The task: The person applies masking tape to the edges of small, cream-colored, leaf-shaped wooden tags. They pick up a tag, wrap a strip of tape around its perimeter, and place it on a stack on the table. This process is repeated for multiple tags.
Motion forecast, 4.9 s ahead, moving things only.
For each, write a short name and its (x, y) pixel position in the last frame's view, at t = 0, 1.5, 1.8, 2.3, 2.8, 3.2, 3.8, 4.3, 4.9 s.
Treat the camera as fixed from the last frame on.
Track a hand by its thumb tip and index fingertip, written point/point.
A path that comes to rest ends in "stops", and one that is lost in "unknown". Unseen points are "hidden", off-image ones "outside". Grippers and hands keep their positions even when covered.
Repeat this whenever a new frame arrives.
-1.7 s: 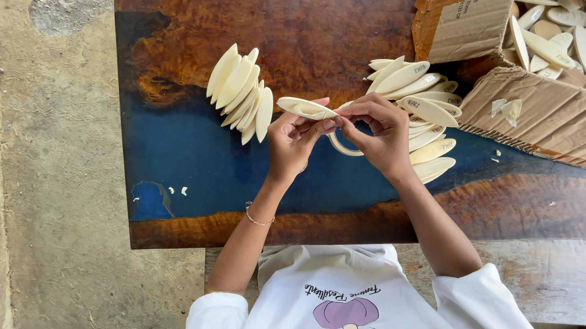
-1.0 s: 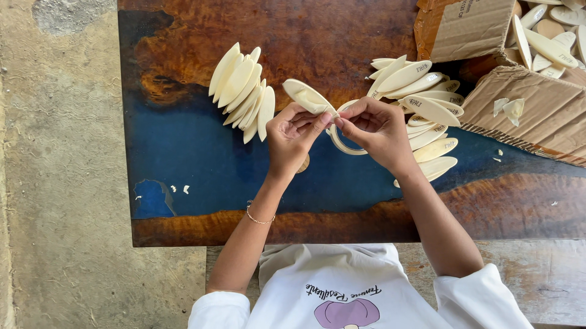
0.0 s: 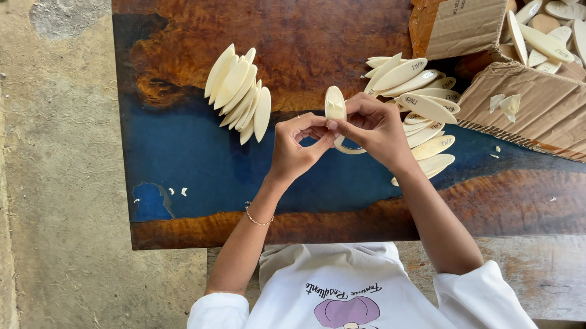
cream leaf-shaped wooden tag with masking tape: (335, 109) (334, 113) (329, 118) (325, 125) (331, 129) (323, 123) (319, 107) (327, 112) (326, 109)
left hand: (339, 131)/(336, 127) (340, 130)/(337, 125) (323, 119)/(316, 96) (324, 123)/(315, 110) (328, 123)/(322, 112) (315, 115)/(310, 108) (303, 105)/(296, 94) (313, 114)/(305, 103) (310, 112)/(301, 109)
right hand: (330, 124)/(335, 119) (334, 116)/(334, 117) (328, 120)/(329, 122) (324, 127)/(324, 122) (329, 118)/(330, 116) (325, 129)/(326, 123) (329, 117)/(333, 95) (333, 116)/(334, 107) (332, 125)/(339, 103)

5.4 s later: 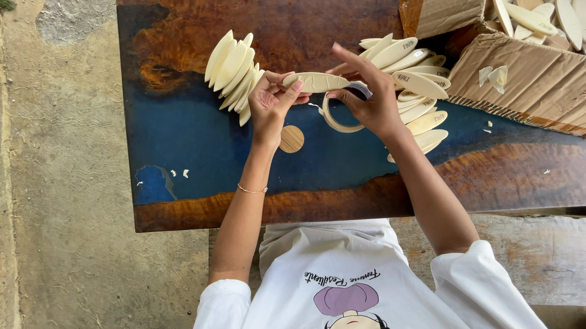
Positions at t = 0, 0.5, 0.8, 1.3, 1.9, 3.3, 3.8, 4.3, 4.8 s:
cream leaf-shaped wooden tag with masking tape: (316, 82) (316, 80) (317, 81) (318, 81) (318, 80) (316, 103) (316, 109) stops
left hand: (301, 84)/(291, 84) (302, 83)/(293, 84) (302, 84)/(293, 85) (303, 85)/(294, 85) (303, 84)/(293, 85) (325, 95)/(324, 87) stops
right hand: (325, 92)/(337, 49) (329, 87)/(332, 67) (330, 88)/(337, 71) (329, 87)/(339, 73) (335, 84)/(346, 76) (325, 91)/(327, 82) (326, 93)/(328, 88) (324, 94)/(328, 92) (327, 94)/(331, 94)

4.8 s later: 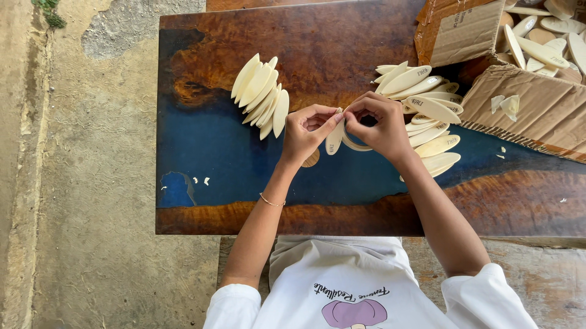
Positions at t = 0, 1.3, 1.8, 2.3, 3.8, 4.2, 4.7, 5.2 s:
cream leaf-shaped wooden tag with masking tape: (335, 132) (335, 124) (336, 123) (335, 121) (335, 118) (335, 118) (335, 116) (333, 113)
left hand: (341, 116)/(340, 109) (334, 108)/(331, 101) (333, 107)/(328, 101) (329, 106)/(328, 94) (327, 112)/(329, 103) (328, 114)/(333, 106) (329, 111)/(334, 104) (328, 111)/(329, 97)
right hand: (344, 115)/(348, 115) (339, 115)/(341, 108) (336, 117)/(338, 106) (336, 120)/(340, 93) (338, 125)/(334, 116) (338, 125)/(334, 116) (337, 124)/(335, 115) (334, 128)/(332, 111)

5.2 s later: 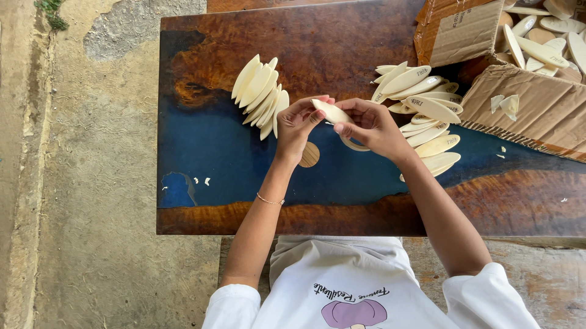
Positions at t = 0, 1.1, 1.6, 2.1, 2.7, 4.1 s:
cream leaf-shaped wooden tag with masking tape: (332, 112) (334, 112) (336, 134) (337, 136) (336, 138) (337, 132)
left hand: (328, 111)/(328, 97) (321, 104)/(322, 97) (338, 120)/(336, 111) (341, 123)/(340, 113) (341, 125)/(340, 113) (339, 120)/(337, 111)
right hand: (334, 127)/(332, 111) (336, 121)/(336, 105) (342, 119)/(341, 119) stops

